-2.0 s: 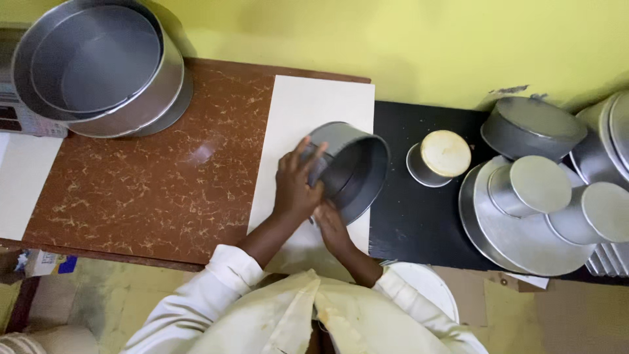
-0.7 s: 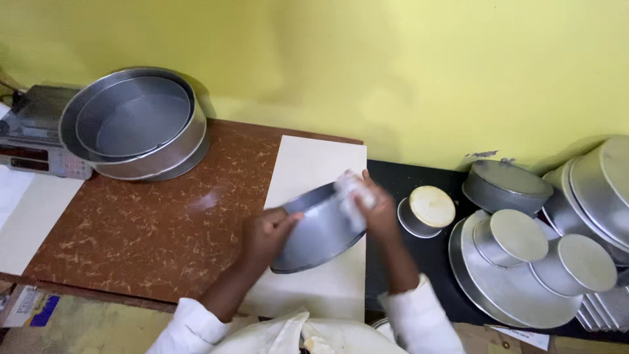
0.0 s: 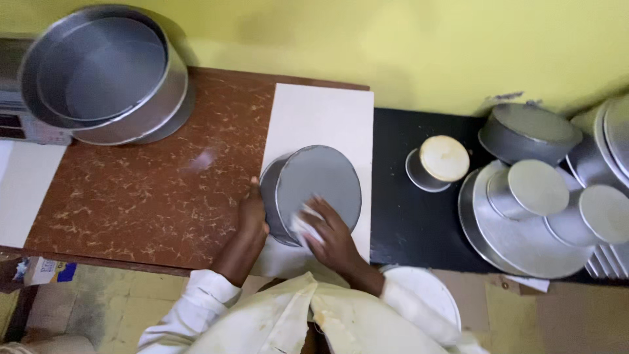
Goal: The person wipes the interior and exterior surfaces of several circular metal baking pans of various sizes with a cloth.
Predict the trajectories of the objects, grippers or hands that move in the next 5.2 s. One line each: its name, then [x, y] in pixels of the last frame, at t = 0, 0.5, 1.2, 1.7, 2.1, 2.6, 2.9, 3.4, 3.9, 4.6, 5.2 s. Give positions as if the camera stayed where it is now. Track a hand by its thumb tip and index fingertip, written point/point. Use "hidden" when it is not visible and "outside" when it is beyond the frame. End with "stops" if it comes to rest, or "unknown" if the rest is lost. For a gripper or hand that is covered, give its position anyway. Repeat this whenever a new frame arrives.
dark gray round cake pan: [311, 195] [321, 196] [298, 161] [284, 178] [75, 12] [96, 67] stops
crumpled white cloth: [307, 224] [283, 205] [313, 207] [370, 204] [400, 203] [406, 209] [424, 216] [443, 190] [432, 196] [355, 234] hidden
small pan with stained base: [438, 163] [438, 163] [438, 163] [438, 163] [438, 163] [438, 163] [438, 163] [438, 163] [421, 145] [364, 240] [325, 251]
left hand: [252, 178]/[270, 186] [264, 174]/[277, 188] [279, 170]/[298, 174] [211, 167]/[229, 147] [135, 59]/[133, 39] [127, 100]/[128, 94] [152, 57]/[143, 42] [421, 134]/[413, 124] [389, 114]/[398, 129] [341, 249]/[340, 196] [281, 249]/[309, 238]
right hand: [301, 233]/[299, 214] [282, 225]/[276, 193] [307, 226]/[301, 210] [359, 148]/[354, 146] [406, 190]/[396, 185] [414, 200]/[407, 192] [432, 204]/[428, 198] [447, 178]/[439, 177] [435, 191]/[444, 171] [345, 232]/[353, 221] [295, 269]/[304, 253]

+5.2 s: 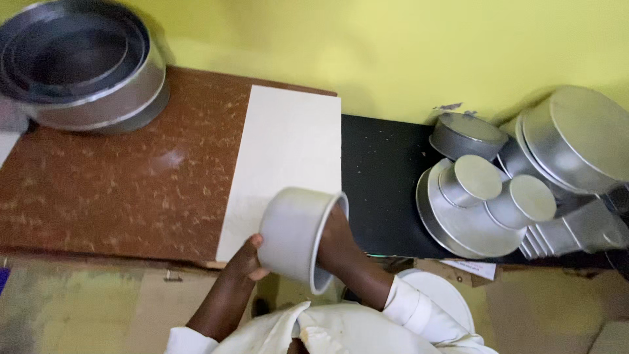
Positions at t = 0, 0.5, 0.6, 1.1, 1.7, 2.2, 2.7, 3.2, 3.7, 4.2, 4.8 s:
crumpled white cloth: hidden hidden hidden hidden [382, 168] [386, 177] [389, 185] [376, 174] hidden hidden [469, 161]
small pan with stained base: [302, 237] [419, 212] [424, 203] [420, 174] [413, 151] [408, 163] [410, 172] [411, 153] [414, 158] [423, 146] [432, 130]
left hand: [260, 235]/[287, 227] [386, 216]/[388, 209] [386, 199]/[398, 197] [405, 188]/[377, 149] [388, 171]/[372, 131] [391, 171]/[374, 139] [388, 177]/[383, 147] [394, 172]/[364, 139] [391, 166]/[377, 133] [357, 126]/[368, 125] [374, 131]/[381, 121]
right hand: [280, 235]/[289, 220] [450, 191]/[411, 198] [433, 254]/[415, 197] [374, 213]/[376, 200] [389, 182]/[378, 170] [374, 193]/[372, 175] [391, 214]/[385, 196] [377, 190]/[375, 179] [381, 194]/[377, 182] [446, 150]/[433, 132] [453, 191]/[470, 154]

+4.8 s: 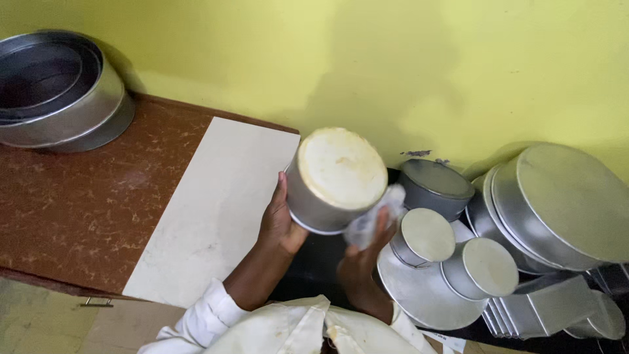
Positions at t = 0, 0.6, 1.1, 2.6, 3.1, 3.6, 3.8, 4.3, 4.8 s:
crumpled white cloth: [376, 218] [323, 201] [319, 226] [422, 285] [421, 274] [358, 254] [332, 228] [317, 254] [327, 237]
small pan with stained base: [335, 181] [323, 237] [321, 214] [107, 163] stops
small shiny seamed pan: [424, 237] [424, 237] [424, 237] [424, 237] [422, 234] [342, 188] [335, 233] [331, 260] [330, 243]
left hand: [282, 175]/[298, 164] [317, 210]/[310, 230] [280, 190]/[294, 197] [306, 177]/[289, 168] [414, 212]/[405, 211] [291, 179]/[332, 168] [285, 209]/[329, 209] [289, 234]/[315, 242] [289, 224]/[323, 220]
right hand: [351, 251]/[383, 211] [315, 223]/[317, 206] [309, 245]/[314, 238] [439, 274]/[439, 271] [427, 262]/[451, 255] [369, 262]/[367, 247] [334, 243]/[341, 224] [305, 274]/[306, 269] [323, 232]/[325, 235]

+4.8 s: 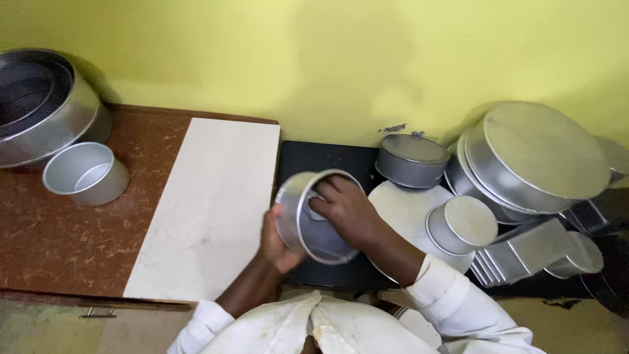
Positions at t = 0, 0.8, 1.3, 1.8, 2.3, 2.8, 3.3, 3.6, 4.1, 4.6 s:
crumpled white cloth: [314, 206] [311, 248] [299, 253] [295, 245] [292, 238] [288, 230] [299, 211] [307, 208] [322, 200] [342, 177]
small shiny seamed pan: [319, 216] [310, 211] [308, 214] [315, 212] [313, 197] [307, 206] [302, 193] [304, 196] [288, 195] [286, 186]
left hand: [278, 202]/[309, 196] [273, 201]/[294, 206] [270, 199]/[293, 201] [283, 201]/[303, 203] [281, 199]/[304, 204] [263, 196]/[283, 199] [261, 181]/[289, 186] [265, 181]/[300, 179] [272, 166]/[297, 170] [266, 161]/[283, 169]
right hand: [310, 203]/[312, 205] [295, 273]/[298, 237] [290, 270]/[292, 243] [310, 250]/[309, 239] [291, 231]/[293, 218] [262, 248]/[274, 210] [307, 230]/[292, 214] [310, 223]/[309, 200] [322, 203]/[325, 178] [334, 193]/[356, 156]

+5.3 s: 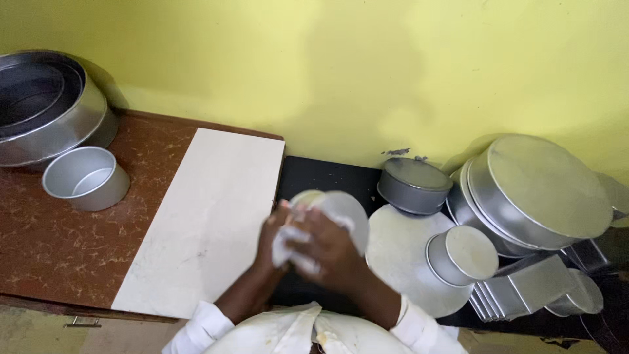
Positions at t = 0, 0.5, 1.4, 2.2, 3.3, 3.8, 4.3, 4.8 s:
crumpled white cloth: [295, 242] [291, 220] [364, 205] [337, 209] [355, 211] [351, 213] [296, 225] [308, 208]
small shiny seamed pan: [329, 224] [310, 213] [324, 239] [299, 239] [318, 251] [306, 235] [294, 196] [281, 225]
left hand: [285, 205]/[295, 215] [295, 224]/[287, 239] [303, 228]/[289, 235] [297, 221]/[279, 243] [279, 216]/[263, 242] [258, 208]/[278, 205] [264, 202]/[280, 206] [240, 200]/[259, 204]
right hand: [289, 262]/[283, 243] [291, 239]/[294, 229] [360, 194]/[353, 194] [332, 207]/[326, 199] [357, 203]/[349, 202] [359, 212]/[345, 196] [278, 245]/[273, 240] [301, 214]/[302, 196]

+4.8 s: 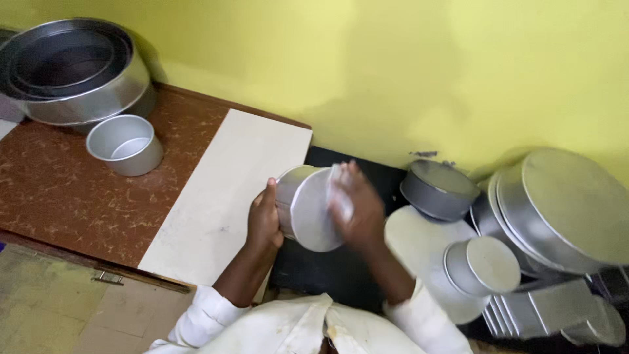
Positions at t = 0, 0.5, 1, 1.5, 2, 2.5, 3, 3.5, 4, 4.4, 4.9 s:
crumpled white cloth: [339, 195] [348, 226] [381, 269] [404, 277] [505, 299] [488, 288] [397, 234] [359, 231] [327, 228] [321, 258] hidden
small shiny seamed pan: [312, 207] [289, 199] [123, 128] [110, 127] stops
small matte aluminum pan: [483, 266] [483, 266] [483, 266] [483, 266] [483, 266] [472, 246] [345, 235] [325, 260] [323, 234] [332, 226] [348, 209]
left hand: [270, 180]/[287, 186] [269, 182]/[268, 191] [138, 131]/[132, 134] [161, 145]/[139, 125] [379, 239]/[376, 218] [450, 235]/[438, 230] [334, 207]/[348, 206] [280, 226]/[308, 225] [278, 201]/[310, 206] [293, 187]/[322, 195] [337, 218]/[343, 175]
right hand: [331, 199]/[334, 182] [345, 213]/[346, 209] [387, 249]/[383, 250] [403, 255]/[403, 265] [531, 282]/[534, 289] [489, 270]/[503, 267] [408, 231]/[403, 220] [320, 260]/[318, 261] [325, 229]/[326, 221] [303, 287]/[306, 245] [337, 239]/[329, 227]

